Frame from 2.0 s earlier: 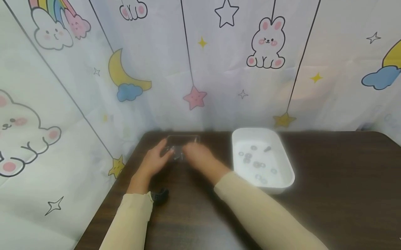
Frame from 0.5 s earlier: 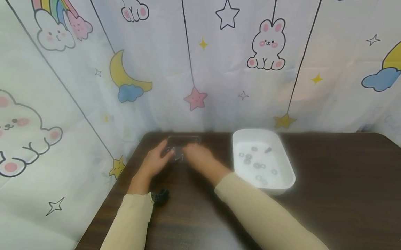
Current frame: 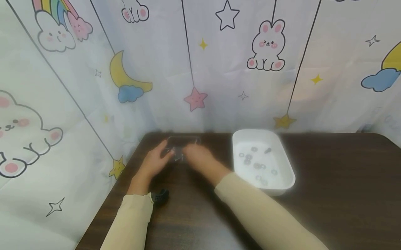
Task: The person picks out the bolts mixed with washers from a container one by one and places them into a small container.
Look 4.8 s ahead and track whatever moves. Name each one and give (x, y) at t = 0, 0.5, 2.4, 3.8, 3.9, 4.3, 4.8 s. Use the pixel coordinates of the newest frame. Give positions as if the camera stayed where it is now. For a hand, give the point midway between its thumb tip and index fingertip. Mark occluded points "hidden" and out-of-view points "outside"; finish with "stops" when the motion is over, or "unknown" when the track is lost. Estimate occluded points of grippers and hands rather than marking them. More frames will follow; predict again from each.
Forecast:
small metal bolt: (268, 151) (268, 151) hidden hidden hidden hidden (252, 148)
left hand: (170, 146) (171, 145) (242, 169) (242, 169) unknown
right hand: (189, 158) (190, 151) (267, 150) (262, 155) (260, 154) (261, 156) (254, 151)

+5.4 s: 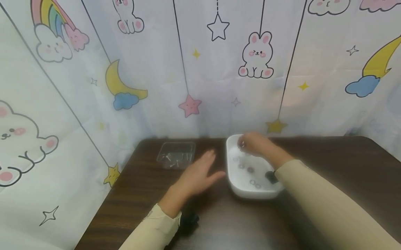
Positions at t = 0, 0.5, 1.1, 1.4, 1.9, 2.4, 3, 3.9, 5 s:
small metal bolt: (242, 145) (231, 140) (211, 140) (198, 142) (186, 150) (183, 155) hidden hidden hidden
left hand: (221, 164) (201, 152) (175, 146) (171, 147) (165, 152) stops
right hand: (242, 150) (231, 143) (210, 140) (199, 143) (187, 151) (184, 155) (182, 158) (184, 164) (196, 149)

